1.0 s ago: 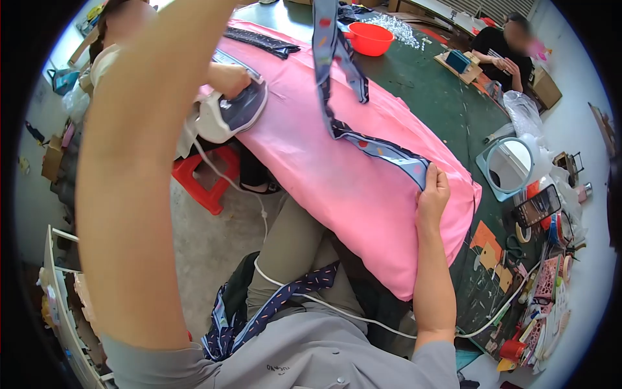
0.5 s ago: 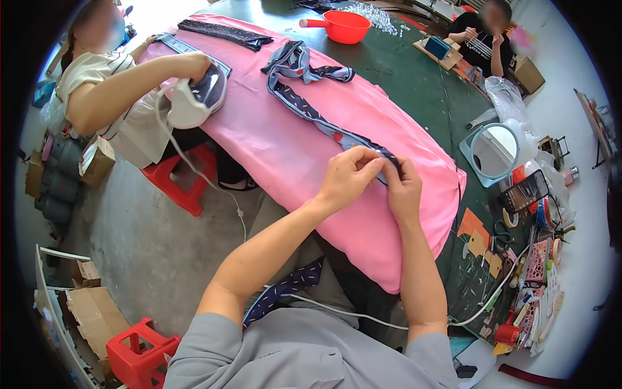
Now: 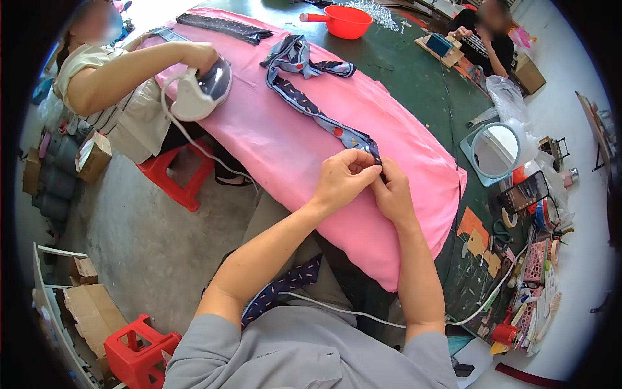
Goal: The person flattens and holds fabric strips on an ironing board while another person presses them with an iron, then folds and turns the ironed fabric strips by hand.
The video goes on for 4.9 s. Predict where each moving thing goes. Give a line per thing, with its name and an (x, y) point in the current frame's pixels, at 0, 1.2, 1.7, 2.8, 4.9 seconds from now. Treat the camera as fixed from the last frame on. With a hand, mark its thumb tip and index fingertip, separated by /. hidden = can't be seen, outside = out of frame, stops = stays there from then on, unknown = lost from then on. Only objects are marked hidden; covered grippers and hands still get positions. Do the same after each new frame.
left hand: (373, 167)/(374, 165) (370, 175)/(369, 176) (371, 174)/(371, 170) (363, 167)/(367, 151) unknown
right hand: (370, 177)/(367, 163) (379, 165)/(375, 171) (383, 163)/(377, 169) (406, 159)/(397, 167) (411, 157)/(406, 173)

